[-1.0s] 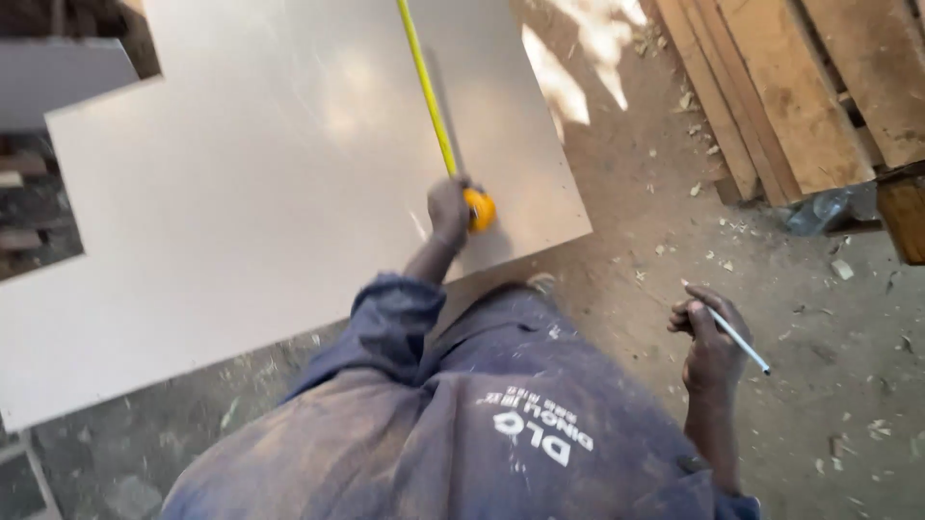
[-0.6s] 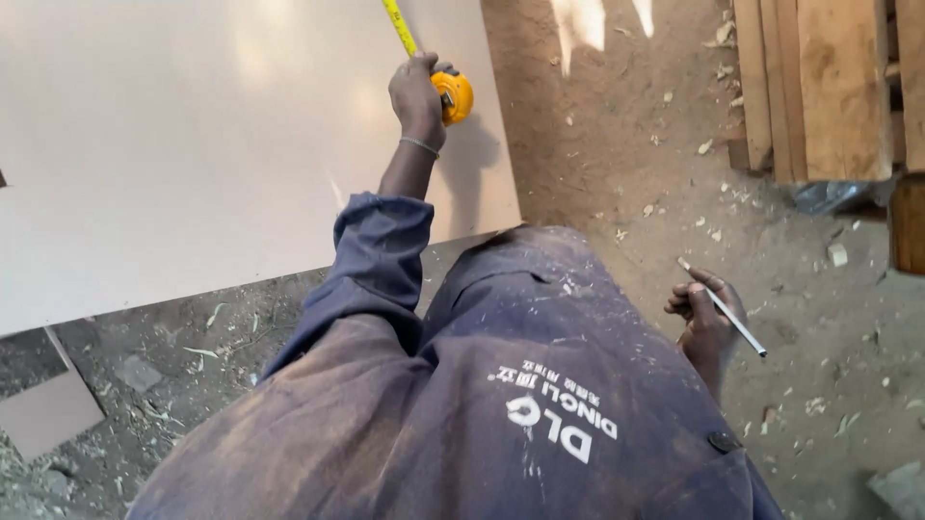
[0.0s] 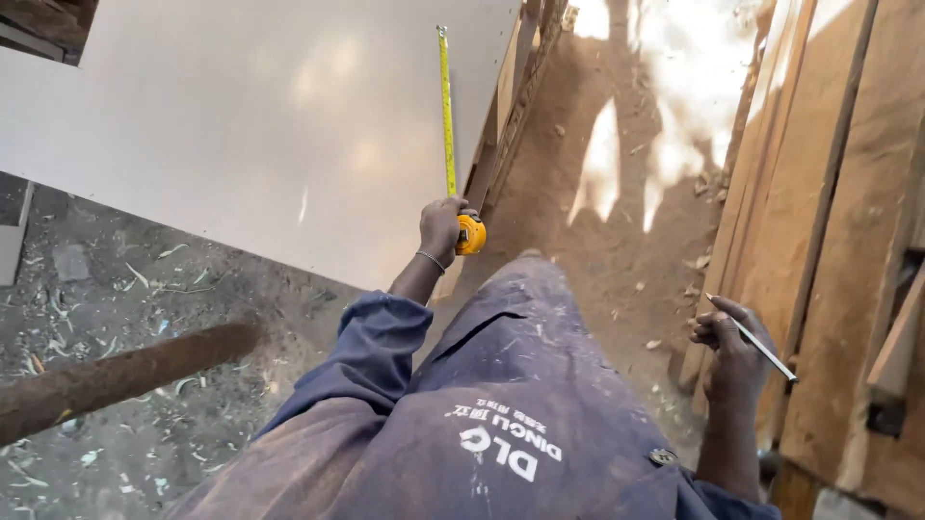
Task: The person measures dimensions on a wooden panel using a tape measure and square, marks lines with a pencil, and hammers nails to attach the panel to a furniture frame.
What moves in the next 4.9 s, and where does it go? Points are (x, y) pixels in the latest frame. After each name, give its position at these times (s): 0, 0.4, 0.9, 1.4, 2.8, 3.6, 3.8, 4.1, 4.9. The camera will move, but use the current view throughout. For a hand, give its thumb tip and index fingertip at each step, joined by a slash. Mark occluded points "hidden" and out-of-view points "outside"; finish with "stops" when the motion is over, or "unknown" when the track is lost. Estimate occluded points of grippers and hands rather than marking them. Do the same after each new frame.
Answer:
yellow tape measure: (468, 234) (523, 143) (585, 70) (635, 6) outside outside stops
white pencil: (752, 338) (733, 171) outside outside outside outside outside outside outside
left hand: (461, 202)/(468, 205) (516, 101)/(526, 110) (618, 27)/(618, 41) outside outside outside outside outside outside
right hand: (712, 316)/(712, 301) (692, 159)/(690, 151) outside outside outside outside outside outside outside

